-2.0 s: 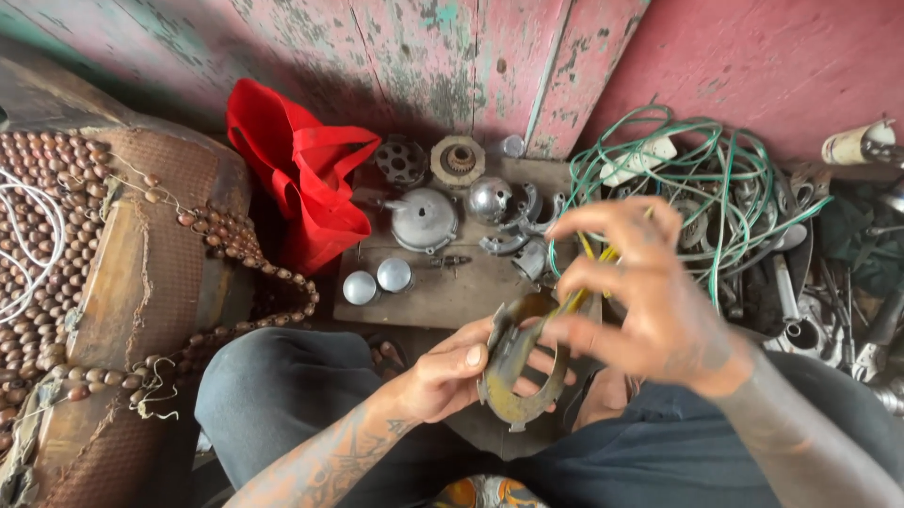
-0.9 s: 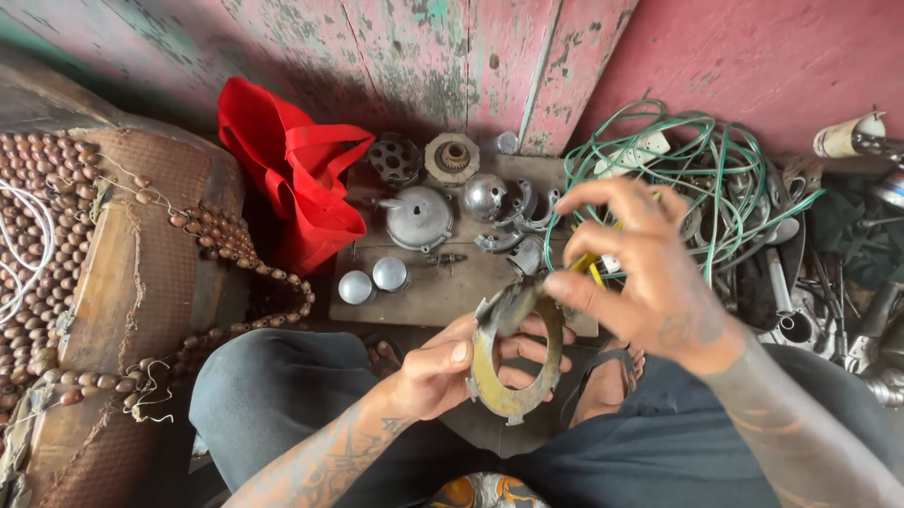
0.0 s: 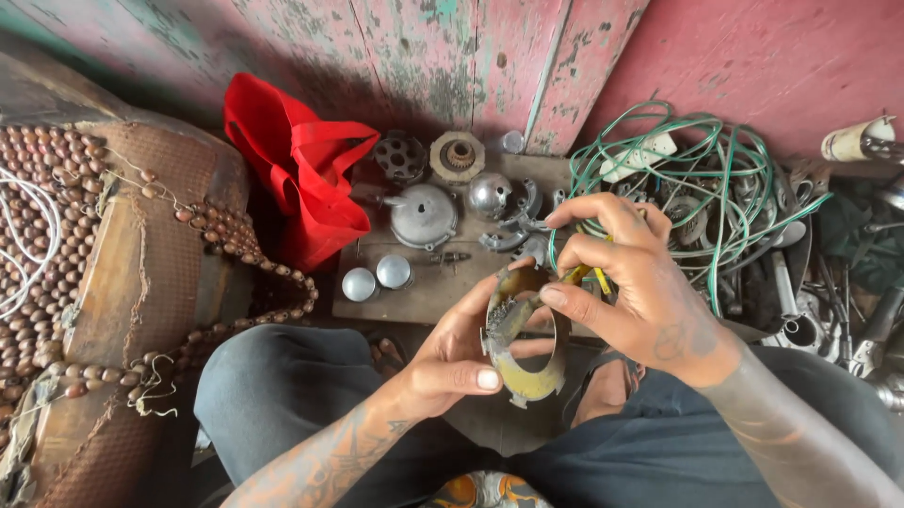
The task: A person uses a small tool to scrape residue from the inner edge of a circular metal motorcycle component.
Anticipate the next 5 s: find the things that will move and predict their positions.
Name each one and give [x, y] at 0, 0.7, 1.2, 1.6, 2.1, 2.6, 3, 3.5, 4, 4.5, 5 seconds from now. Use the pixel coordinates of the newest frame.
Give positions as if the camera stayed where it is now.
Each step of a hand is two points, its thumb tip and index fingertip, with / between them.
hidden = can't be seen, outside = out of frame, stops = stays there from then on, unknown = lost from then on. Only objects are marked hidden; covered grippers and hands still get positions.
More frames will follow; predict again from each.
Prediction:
metal clutch plate ring: [525, 336] [525, 342] [517, 339] [519, 351] [512, 347] [467, 303] [447, 307] [451, 312] [448, 304] [461, 303] [446, 290]
yellow-handled small brush: [576, 275] [580, 271] [581, 267] [587, 258] [562, 312] [585, 289] [595, 260] [574, 292] [603, 255] [586, 288] [569, 294]
left hand: [496, 377]/[525, 267] [496, 386]/[526, 272] [472, 347]/[542, 284] [471, 324]/[565, 346] [476, 316]/[549, 320] [408, 328]/[502, 251] [402, 367]/[449, 230] [427, 386]/[436, 240] [407, 362]/[452, 226] [415, 355]/[483, 249] [379, 290]/[466, 259]
right hand: [551, 281]/[571, 285] [551, 292]/[571, 289] [552, 287]/[576, 280] [561, 275]/[585, 270] [533, 339]/[563, 311] [549, 318]/[578, 298] [560, 281]/[589, 270] [543, 321]/[570, 309] [571, 272]/[596, 265] [548, 316]/[575, 300] [521, 323]/[571, 299]

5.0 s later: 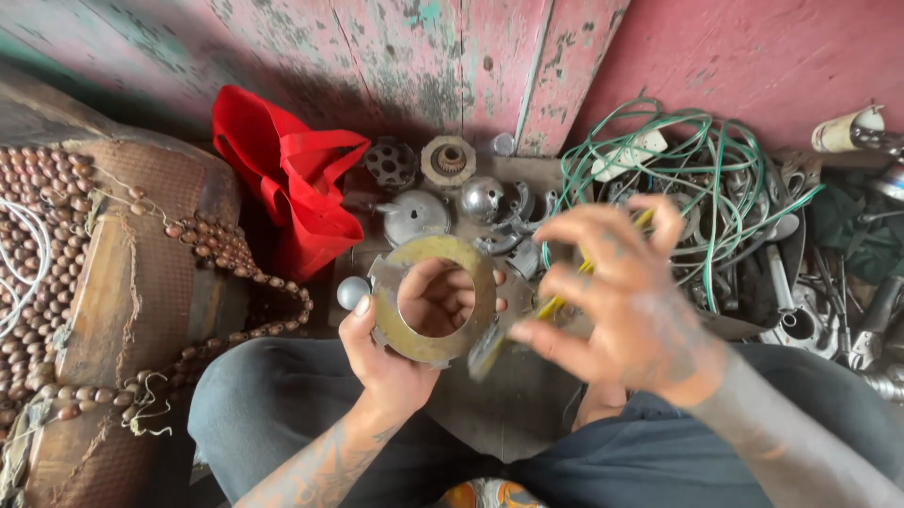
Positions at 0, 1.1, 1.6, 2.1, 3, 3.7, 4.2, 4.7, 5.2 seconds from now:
metal clutch plate ring: [434, 299] [458, 316] [463, 323] [469, 325] [477, 335] [494, 340] [506, 346] [513, 351] [514, 352]
yellow-handled small brush: [557, 299] [592, 264] [596, 261] [588, 271] [601, 257] [605, 249] [580, 269] [564, 296] [576, 273]
left hand: [367, 302]/[454, 267] [391, 304]/[484, 292] [401, 307]/[493, 299] [409, 309]/[497, 307] [424, 316]/[498, 313] [455, 330]/[522, 324] [470, 340]/[533, 310] [477, 329]/[538, 321] [476, 322]/[542, 330]
right hand: [509, 331]/[559, 304] [543, 290]/[585, 277] [550, 284]/[589, 266] [539, 299]/[581, 280] [551, 281]/[594, 262] [559, 271]/[595, 256] [545, 296]/[573, 276] [530, 324]/[561, 299] [536, 300]/[572, 277]

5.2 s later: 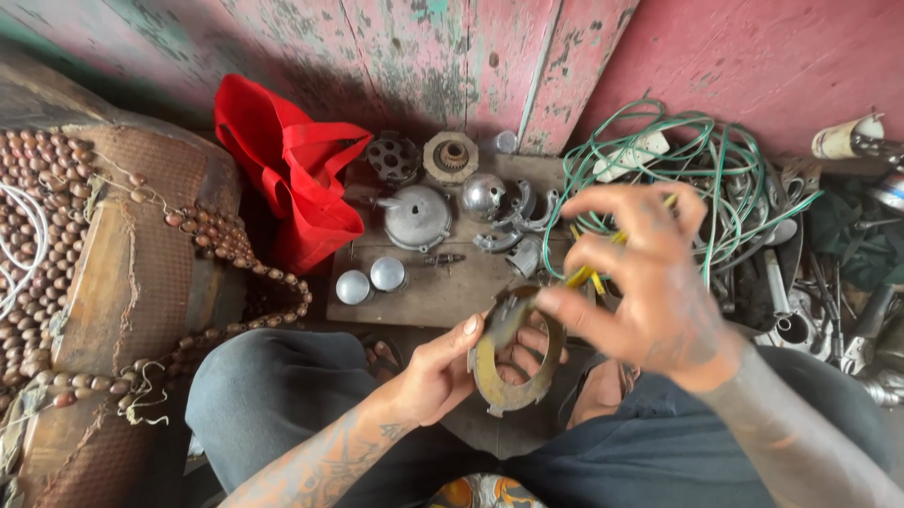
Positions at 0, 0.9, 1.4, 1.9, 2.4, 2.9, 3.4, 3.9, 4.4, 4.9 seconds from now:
yellow-handled small brush: [582, 272] [582, 276] [570, 295] [582, 278] [563, 302] [581, 275] [566, 289] [582, 271] [577, 271] [575, 265]
left hand: [480, 319]/[545, 329] [480, 322]/[550, 333] [478, 317]/[541, 347] [478, 322]/[553, 332] [477, 317]/[538, 343] [476, 315]/[556, 332] [471, 312]/[551, 328] [469, 316]/[547, 327] [477, 321]/[543, 308] [471, 322]/[538, 311]
right hand: [542, 298]/[578, 276] [542, 305]/[576, 286] [526, 326]/[567, 301] [544, 307]/[576, 290] [519, 337]/[557, 306] [540, 302]/[574, 283] [520, 319]/[561, 294] [545, 295]/[575, 278] [544, 297]/[569, 284] [544, 288]/[568, 278]

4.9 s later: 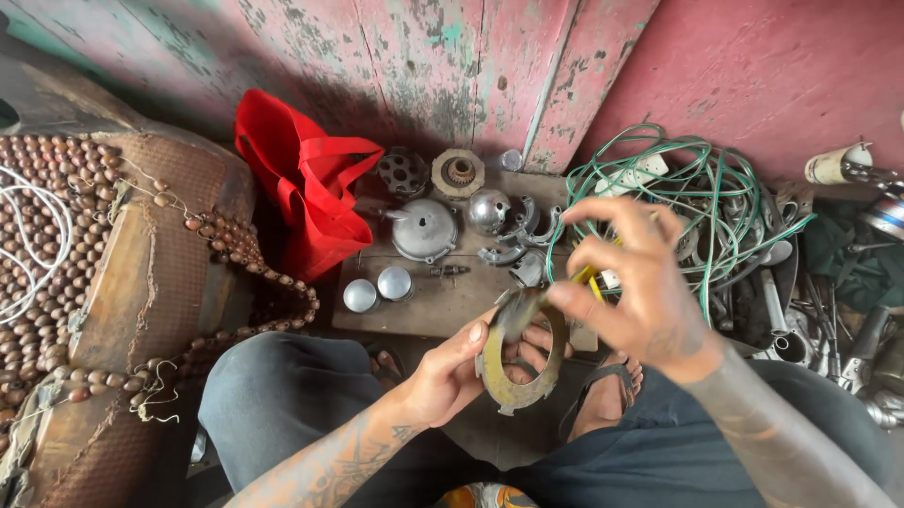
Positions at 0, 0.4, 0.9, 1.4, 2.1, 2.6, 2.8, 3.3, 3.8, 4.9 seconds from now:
yellow-handled small brush: [583, 274] [600, 261] [580, 295] [568, 310] [572, 308] [594, 269] [592, 278] [574, 311] [597, 273] [572, 309]
left hand: [484, 325]/[547, 318] [489, 334]/[551, 311] [489, 330]/[544, 325] [478, 325]/[538, 321] [489, 330]/[549, 323] [494, 340]/[551, 323] [493, 347]/[547, 327] [493, 341]/[544, 331] stops
right hand: [555, 293]/[576, 287] [567, 277]/[588, 277] [546, 319]/[568, 306] [534, 338]/[562, 316] [540, 330]/[568, 312] [563, 286]/[588, 284] [564, 297]/[588, 289] [538, 343]/[569, 315] [567, 293]/[595, 284] [543, 337]/[568, 311]

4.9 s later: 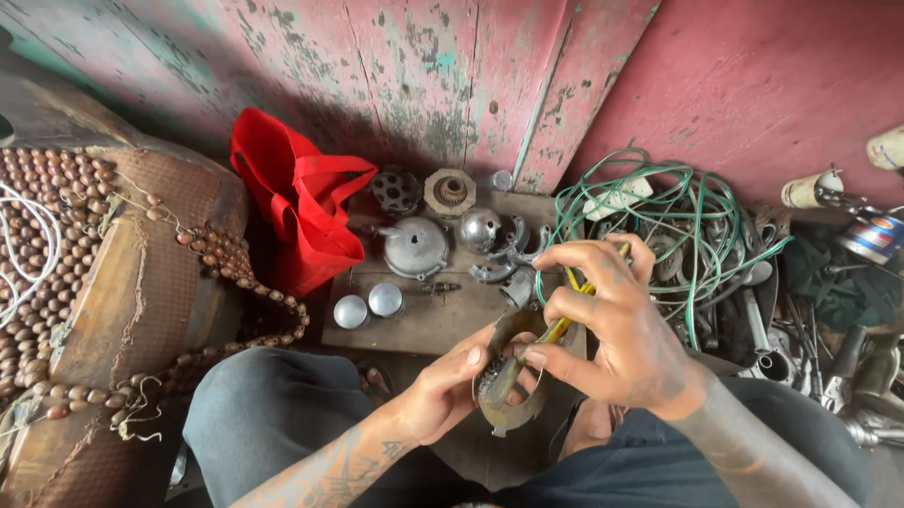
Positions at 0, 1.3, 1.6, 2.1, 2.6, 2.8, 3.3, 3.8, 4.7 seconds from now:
yellow-handled small brush: [559, 325] [567, 307] [574, 302] [567, 312] [576, 294] [575, 300] [564, 313] [579, 296] [560, 329]
right hand: [531, 352]/[555, 326] [536, 330]/[564, 314] [542, 324]/[568, 312] [532, 339]/[560, 321] [545, 314]/[570, 303] [543, 323]/[571, 309] [531, 337]/[561, 318] [545, 317]/[574, 304] [528, 358]/[557, 326]

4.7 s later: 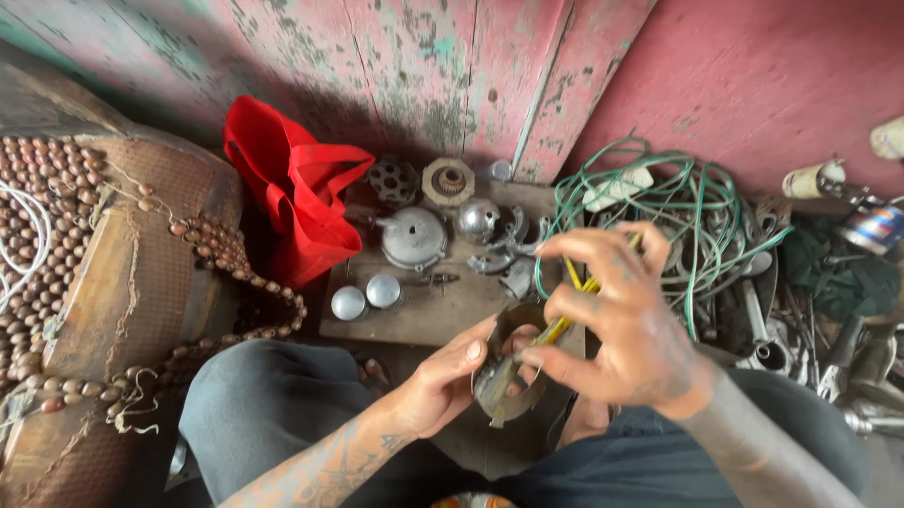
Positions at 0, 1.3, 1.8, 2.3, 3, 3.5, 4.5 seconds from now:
yellow-handled small brush: [561, 325] [559, 323] [593, 277] [568, 316] [572, 303] stops
right hand: [528, 354]/[557, 321] [529, 353]/[558, 322] [563, 298]/[589, 282] [530, 348]/[562, 320] [536, 332]/[568, 305] [543, 326]/[571, 308] [546, 319]/[568, 312]

